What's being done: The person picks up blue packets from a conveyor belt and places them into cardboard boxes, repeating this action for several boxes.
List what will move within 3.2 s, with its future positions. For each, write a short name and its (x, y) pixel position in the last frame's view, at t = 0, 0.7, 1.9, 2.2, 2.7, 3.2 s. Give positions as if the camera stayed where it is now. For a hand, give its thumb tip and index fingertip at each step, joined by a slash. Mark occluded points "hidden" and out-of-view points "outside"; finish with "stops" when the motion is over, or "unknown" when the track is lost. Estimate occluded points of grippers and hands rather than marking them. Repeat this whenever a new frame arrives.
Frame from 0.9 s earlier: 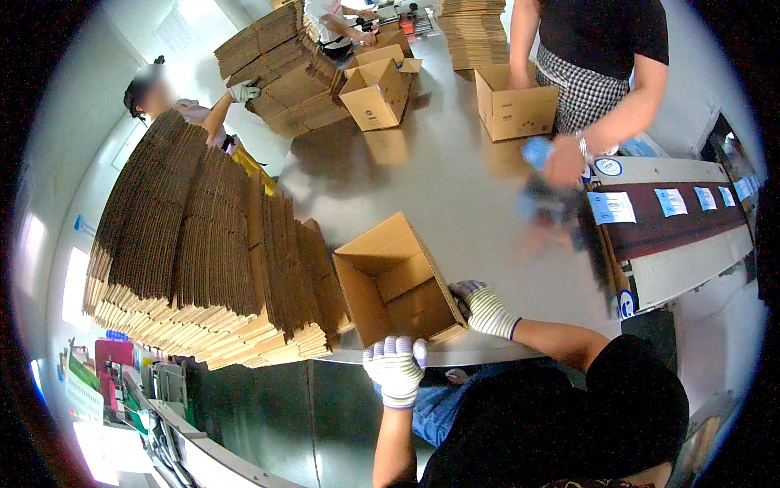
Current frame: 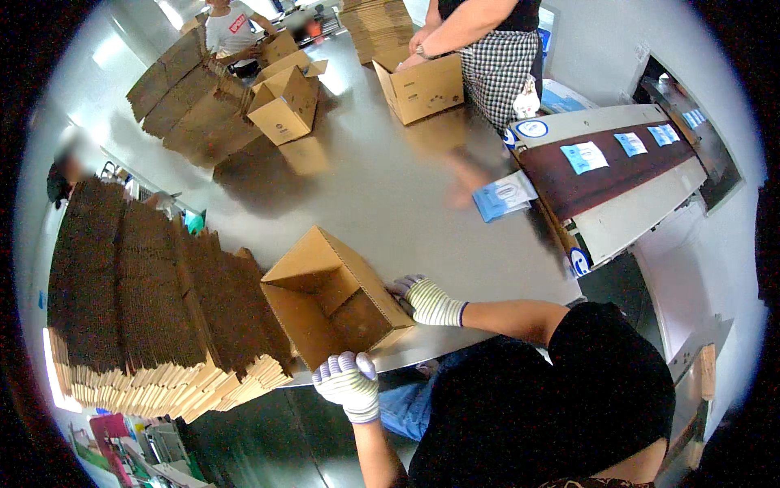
open cardboard box: (333, 299) (334, 299) (335, 299) (335, 298) (337, 298) (354, 294)
bunch of blue packets: (503, 195) (503, 195) (503, 195) (504, 192) (473, 279) (349, 311)
left hand: (357, 352)/(353, 358) (353, 353)/(351, 359) (349, 355)/(349, 360) (350, 354)/(350, 358) (366, 353)/(359, 353) (412, 362)/(404, 361)
right hand: (402, 300)/(392, 288) (402, 303)/(393, 288) (483, 166)/(482, 156) (503, 174)/(490, 167) (497, 296)/(478, 254) (381, 330)/(340, 308)

